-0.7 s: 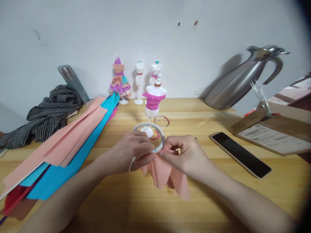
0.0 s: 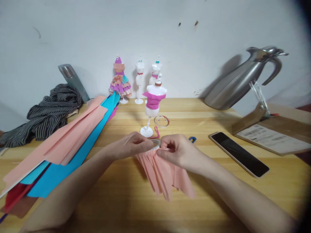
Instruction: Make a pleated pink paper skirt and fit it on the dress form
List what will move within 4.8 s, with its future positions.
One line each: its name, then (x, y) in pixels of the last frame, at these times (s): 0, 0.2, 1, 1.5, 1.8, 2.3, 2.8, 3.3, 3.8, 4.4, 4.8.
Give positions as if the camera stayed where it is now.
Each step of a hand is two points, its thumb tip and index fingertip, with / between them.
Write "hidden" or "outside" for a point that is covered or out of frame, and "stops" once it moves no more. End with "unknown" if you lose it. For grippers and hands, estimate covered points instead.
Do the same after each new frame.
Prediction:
pleated pink paper skirt: (164, 173) (165, 178) (153, 161) (148, 160) (147, 157) (146, 159) (152, 165) (151, 182) (154, 166) (156, 171) (164, 174)
white tape roll: (150, 146) (150, 147) hidden hidden hidden hidden hidden (152, 146) (144, 139) (145, 141) (148, 141)
left hand: (158, 148)/(138, 151) (161, 157)/(140, 154) (149, 134)/(136, 146) (150, 134)/(137, 145) (150, 132)/(136, 144) (148, 133)/(134, 143) (149, 138)/(137, 147) (150, 153)/(128, 152) (148, 147)/(130, 149) (153, 151)/(133, 151) (155, 154)/(139, 156)
right hand: (158, 151)/(170, 155) (156, 154)/(167, 159) (178, 184)/(160, 160) (177, 175)/(157, 175) (173, 192)/(162, 189) (174, 177)/(162, 179) unknown

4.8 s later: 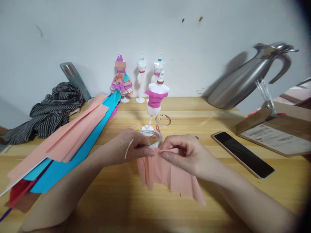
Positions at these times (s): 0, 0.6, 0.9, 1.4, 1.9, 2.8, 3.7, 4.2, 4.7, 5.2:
pleated pink paper skirt: (165, 173) (168, 179) (166, 174) (164, 172) (163, 169) (164, 171) (161, 171) (160, 164) (166, 167) (155, 164)
white tape roll: (149, 139) (153, 140) (153, 141) (152, 140) (151, 138) (152, 143) (155, 147) (157, 140) (160, 142) (161, 139)
left hand: (156, 153)/(140, 154) (161, 158)/(144, 160) (161, 159)/(143, 160) (160, 157)/(145, 159) (157, 153)/(141, 157) (155, 153)/(139, 154) unknown
right hand: (159, 153)/(166, 159) (162, 156)/(160, 162) (162, 153)/(167, 161) (163, 150)/(170, 162) (160, 148)/(171, 157) (162, 147)/(174, 153) (160, 141)/(169, 152) (164, 136)/(169, 147) (166, 137)/(176, 146) (169, 132)/(174, 144)

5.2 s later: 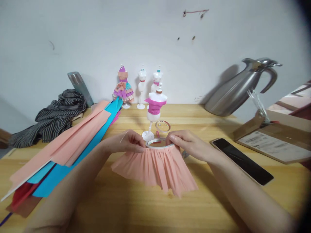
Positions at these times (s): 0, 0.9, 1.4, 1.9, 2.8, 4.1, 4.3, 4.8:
pleated pink paper skirt: (155, 168) (149, 166) (148, 168) (149, 173) (152, 169) (151, 171) stops
white tape roll: (160, 144) (152, 145) (150, 148) (152, 148) (144, 145) stops
left hand: (147, 152)/(144, 154) (138, 152)/(132, 155) (137, 138)/(125, 142) unknown
right hand: (168, 137)/(173, 149) (160, 136)/(162, 148) (157, 140)/(159, 151) (157, 139)/(157, 151) (157, 148)/(151, 143) (154, 153)/(160, 157) stops

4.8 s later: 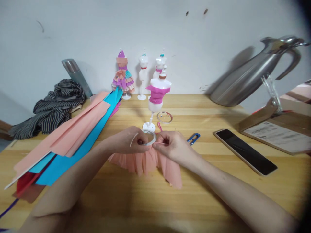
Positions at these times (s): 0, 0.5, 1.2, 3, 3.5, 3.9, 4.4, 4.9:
pleated pink paper skirt: (150, 162) (146, 167) (152, 171) (149, 152) (169, 160) (165, 144) (164, 144) (170, 158)
white tape roll: (146, 138) (139, 144) hidden (128, 130) (144, 129) (139, 123) (132, 114) (143, 135)
left hand: (145, 146)/(136, 140) (149, 145)/(134, 146) (154, 148)/(137, 148) (132, 137)/(125, 137) (156, 142)/(145, 150) (153, 136)/(152, 136) (146, 133)/(154, 126) (151, 153)/(158, 146)

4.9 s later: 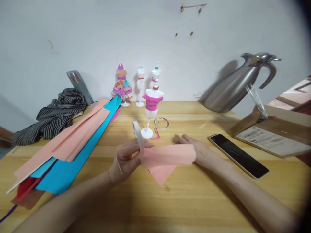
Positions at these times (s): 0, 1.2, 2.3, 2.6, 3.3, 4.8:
white tape roll: (139, 138) (138, 143) (137, 145) stops
blue thread snips: hidden (185, 139) (186, 142) (181, 144) stops
right hand: (180, 149)/(174, 144) (184, 142)/(194, 152) (182, 144)/(192, 155) (177, 148)/(191, 155) (177, 149)/(192, 155) (177, 150)/(182, 158)

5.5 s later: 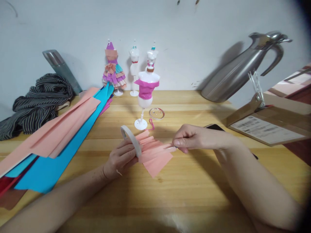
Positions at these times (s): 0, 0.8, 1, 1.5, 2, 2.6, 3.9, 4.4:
white tape roll: (131, 142) (133, 144) (133, 145) (132, 146) (133, 146) (132, 145) (129, 142) (125, 138)
blue thread snips: (173, 146) (173, 149) (173, 148) (178, 148) (178, 148) (182, 150) (189, 139) (182, 129)
left hand: (139, 158)/(145, 151) (140, 161)/(144, 156) (140, 161)/(145, 157) (140, 162)/(144, 157) (142, 163)/(145, 158) (141, 162)/(144, 158) (136, 157)/(143, 150) (134, 153)/(139, 144)
right hand: (171, 146)/(187, 153) (171, 150)/(186, 152) (171, 148)/(186, 154) (177, 147)/(192, 152) (176, 146)/(191, 152) (182, 153)/(181, 157) (188, 143)/(188, 147) (182, 132)/(169, 128)

